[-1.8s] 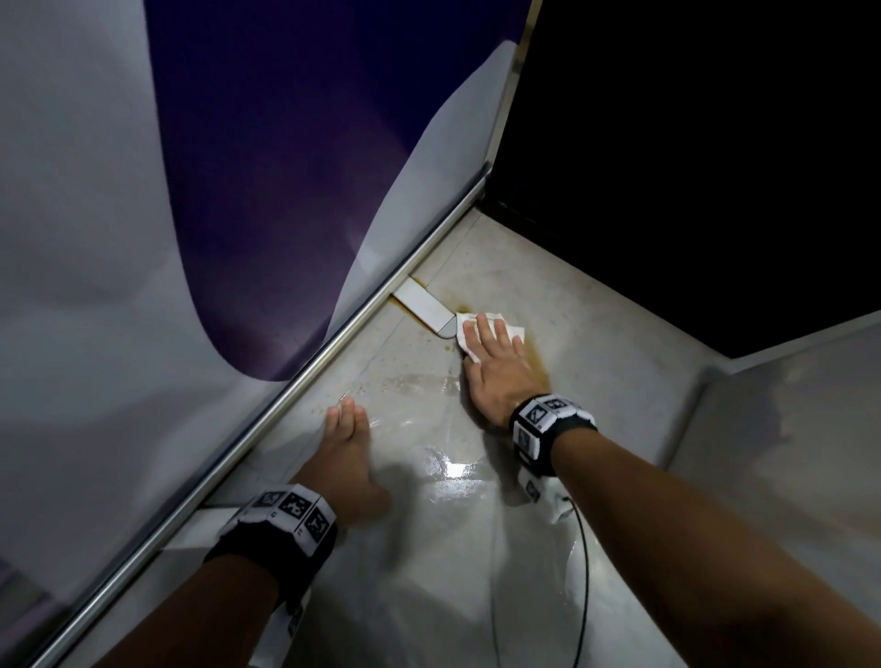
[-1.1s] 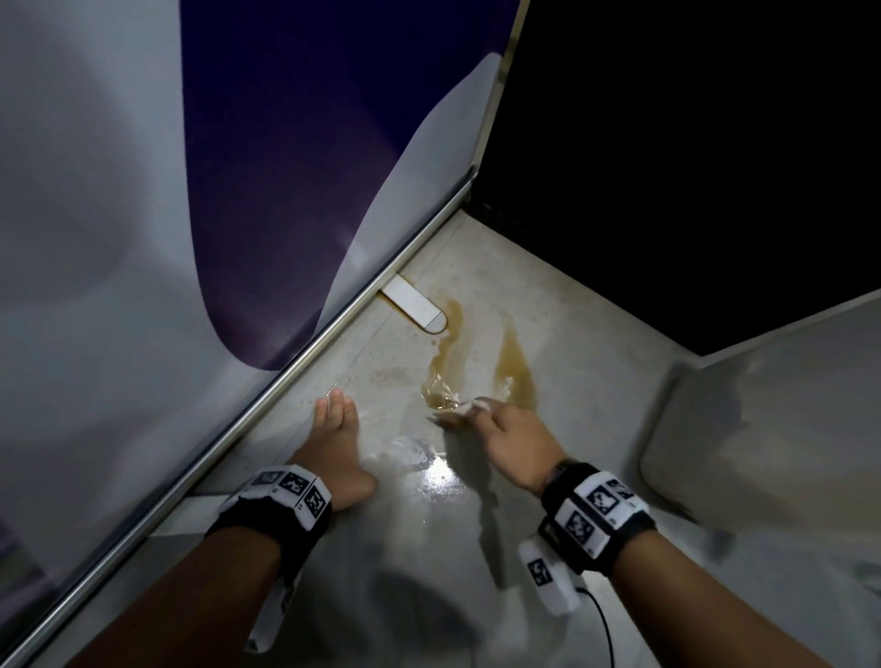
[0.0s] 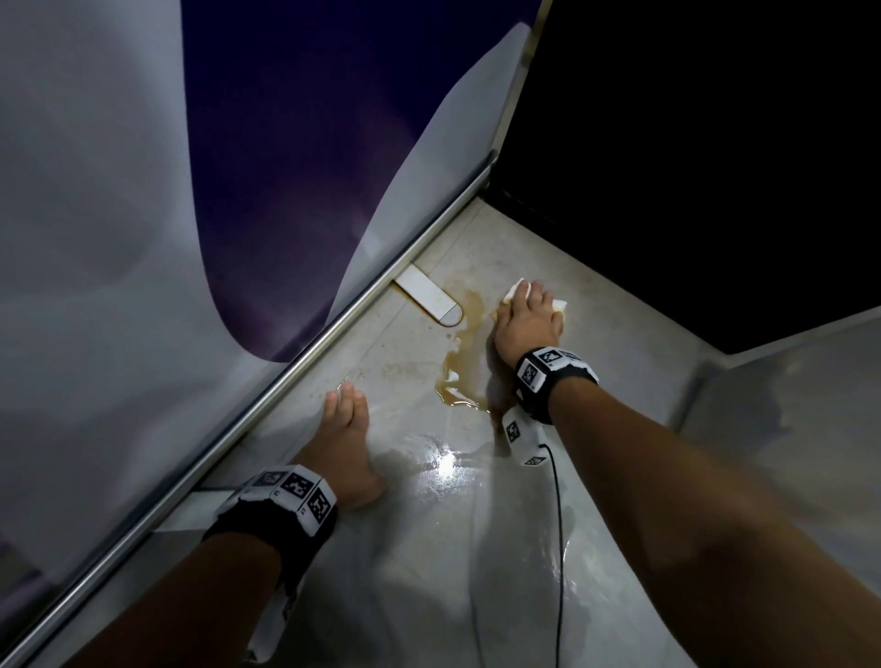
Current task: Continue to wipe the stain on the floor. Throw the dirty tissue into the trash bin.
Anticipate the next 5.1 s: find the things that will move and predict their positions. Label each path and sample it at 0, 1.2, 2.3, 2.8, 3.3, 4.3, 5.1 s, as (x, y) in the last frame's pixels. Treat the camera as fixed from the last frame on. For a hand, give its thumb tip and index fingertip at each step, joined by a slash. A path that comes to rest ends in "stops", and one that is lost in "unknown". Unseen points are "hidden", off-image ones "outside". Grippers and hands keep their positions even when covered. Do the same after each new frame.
white paper tissue: (534, 300) (514, 434) (492, 321) (483, 360) (469, 437) (787, 493) hidden
left hand: (387, 471)/(358, 390) (379, 476)/(358, 393) (377, 478)/(358, 392) (378, 477)/(360, 391) (380, 477)/(359, 391) (751, 375)/(775, 315) outside
right hand: (504, 309)/(524, 285) (498, 464)/(498, 431) (457, 328)/(479, 299) (448, 372)/(464, 328) (452, 490)/(437, 433) (811, 478)/(827, 432) outside

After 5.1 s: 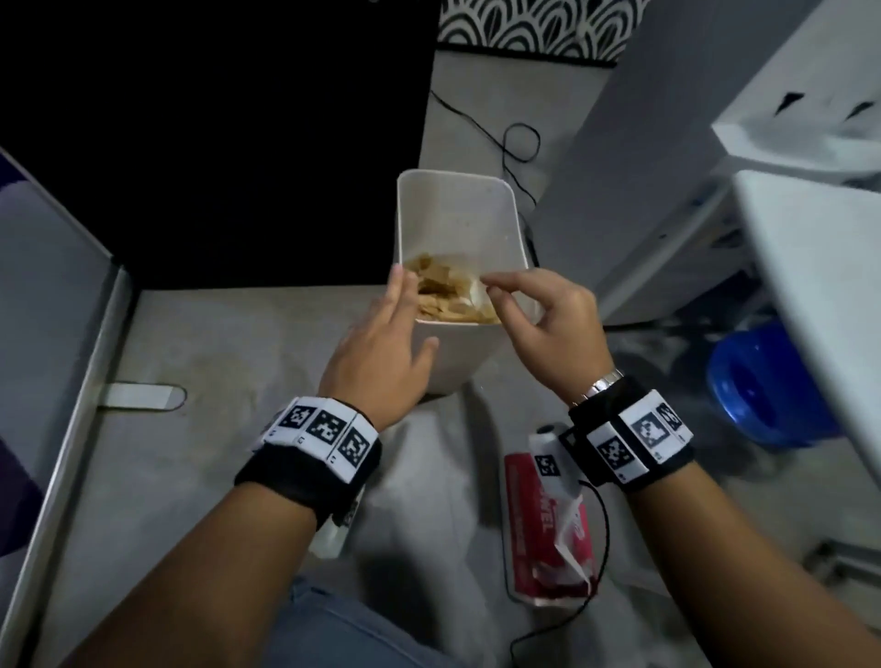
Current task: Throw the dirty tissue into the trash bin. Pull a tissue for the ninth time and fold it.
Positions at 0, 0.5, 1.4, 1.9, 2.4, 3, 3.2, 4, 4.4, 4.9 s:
white paper tissue: (567, 530) (567, 530) (513, 444) (490, 428) (491, 419) (526, 413) (519, 403) (497, 401) (314, 374) (78, 453)
red paper towel pack: (548, 526) (550, 525) (485, 468) (472, 455) (473, 451) (513, 453) (514, 457) (476, 482) (441, 483) (441, 483)
left hand: (438, 337)/(413, 269) (549, 385)/(544, 309) (518, 514)/(486, 429) (499, 501)/(458, 422) (501, 512)/(461, 415) (532, 517)/(480, 411) (551, 509)/(486, 401) (475, 466)/(438, 411) (246, 285)/(323, 324) (44, 437)/(52, 419)
right hand: (505, 294)/(493, 284) (544, 505)/(582, 494) (509, 465)/(505, 465) (475, 439)/(494, 445) (485, 432)/(496, 432) (534, 428)/(545, 438) (527, 434)/(529, 419) (564, 348)/(570, 378) (436, 293)/(418, 301) (263, 336)/(232, 350)

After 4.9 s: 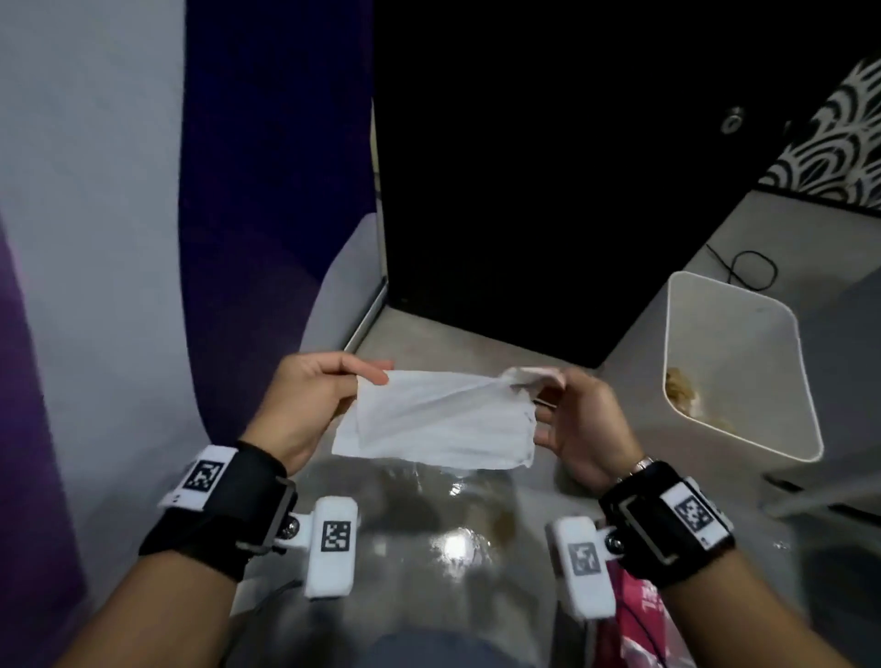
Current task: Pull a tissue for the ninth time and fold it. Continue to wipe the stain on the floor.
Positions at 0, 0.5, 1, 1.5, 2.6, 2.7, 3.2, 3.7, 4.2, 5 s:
white paper tissue: (440, 417) (430, 472) (437, 476) (448, 532) (478, 408) (456, 378) (380, 366) (409, 412) (403, 499) (399, 443)
left hand: (371, 394)/(385, 384) (414, 467)/(414, 466) (395, 482)/(411, 478) (416, 530)/(416, 482) (353, 540)/(315, 485) (355, 574)/(319, 506) (357, 556)/(316, 480) stops
right hand: (538, 378)/(515, 381) (434, 408)/(434, 370) (452, 495)/(447, 482) (463, 518)/(450, 506) (453, 427)/(467, 403) (432, 392)/(441, 372) (372, 386)/(368, 369) (390, 442)/(393, 415) (398, 540)/(387, 509) (398, 416)/(405, 392)

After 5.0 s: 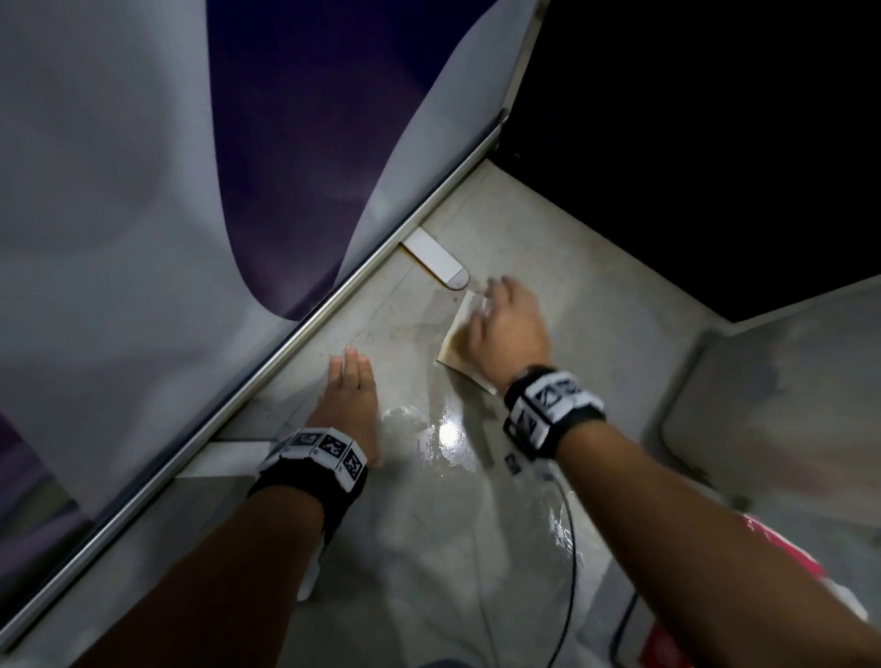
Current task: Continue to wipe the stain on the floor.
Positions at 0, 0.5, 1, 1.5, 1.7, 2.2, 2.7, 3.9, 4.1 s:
white paper tissue: (471, 342) (504, 294) (429, 412) (534, 329) (469, 351) (592, 398) (392, 339) (378, 592) (516, 527)
left hand: (384, 458)/(356, 355) (384, 452)/(356, 358) (375, 447)/(358, 355) (382, 458)/(358, 356) (382, 458)/(358, 357) (372, 428)/(358, 361) (344, 403)/(349, 358) (319, 401)/(346, 362) (331, 408)/(358, 365)
right hand: (481, 308)/(495, 280) (468, 313)/(489, 280) (418, 466)/(409, 412) (508, 353)/(517, 319) (444, 397)/(448, 351) (558, 418)/(574, 390) (369, 380)/(368, 337) (387, 616)/(370, 584) (505, 568)/(503, 508)

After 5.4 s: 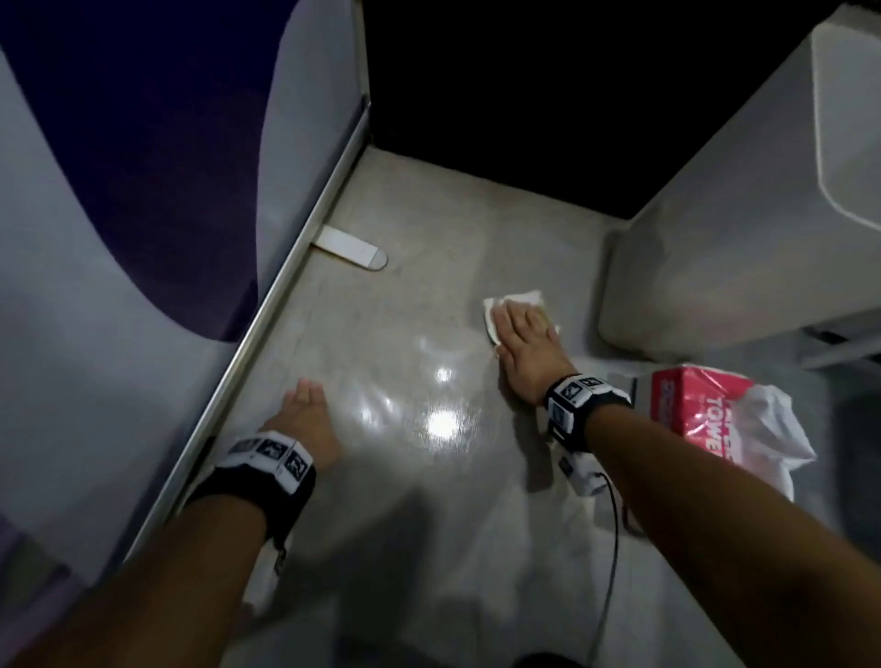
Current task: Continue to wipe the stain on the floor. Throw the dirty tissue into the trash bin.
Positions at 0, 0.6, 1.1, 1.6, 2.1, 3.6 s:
white paper tissue: (518, 318) (517, 478) (440, 621) (546, 475) (465, 607) (850, 187)
left hand: (332, 438)/(312, 380) (332, 438)/(313, 388) (318, 431)/(313, 393) (322, 432)/(312, 393) (332, 432)/(319, 415) (789, 292)/outside
right hand: (500, 345)/(502, 316) (500, 552)/(504, 490) outside/(467, 637) (511, 535)/(539, 483) (482, 630)/(455, 613) outside/(852, 205)

